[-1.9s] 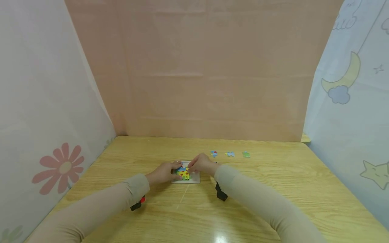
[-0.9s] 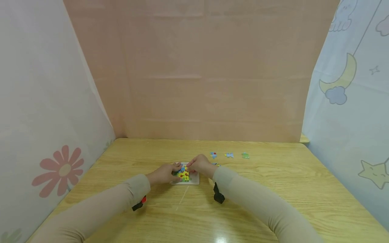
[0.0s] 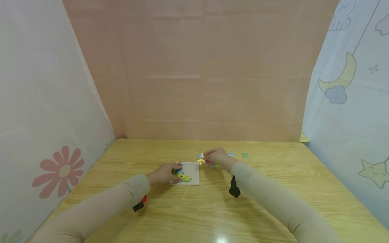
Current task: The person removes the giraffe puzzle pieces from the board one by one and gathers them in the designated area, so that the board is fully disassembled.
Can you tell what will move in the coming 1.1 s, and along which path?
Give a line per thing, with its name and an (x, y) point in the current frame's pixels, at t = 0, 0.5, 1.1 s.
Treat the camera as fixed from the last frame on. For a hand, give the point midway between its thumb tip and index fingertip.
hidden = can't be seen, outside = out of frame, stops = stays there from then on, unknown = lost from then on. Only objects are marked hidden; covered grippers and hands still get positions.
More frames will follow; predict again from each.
yellow and blue spotted puzzle piece: (201, 159) (218, 160) (233, 167)
right hand: (206, 159) (224, 159) (238, 167)

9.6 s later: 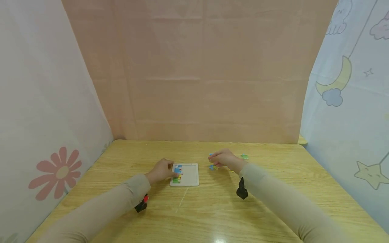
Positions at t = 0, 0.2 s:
right hand: (213, 161) (200, 163)

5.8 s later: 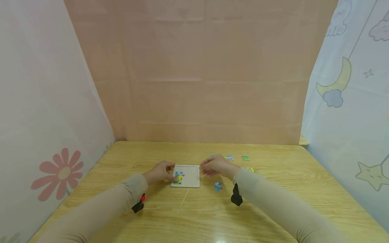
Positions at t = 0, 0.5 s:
right hand: (203, 170) (188, 170)

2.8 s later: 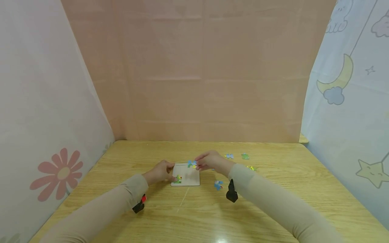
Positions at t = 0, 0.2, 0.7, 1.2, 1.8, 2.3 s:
blue, green and yellow edge puzzle piece: (192, 165) (196, 162) (207, 162) (224, 166) (235, 179) (236, 181)
right hand: (198, 164) (203, 163) (215, 161) (231, 166) (241, 179) (244, 181)

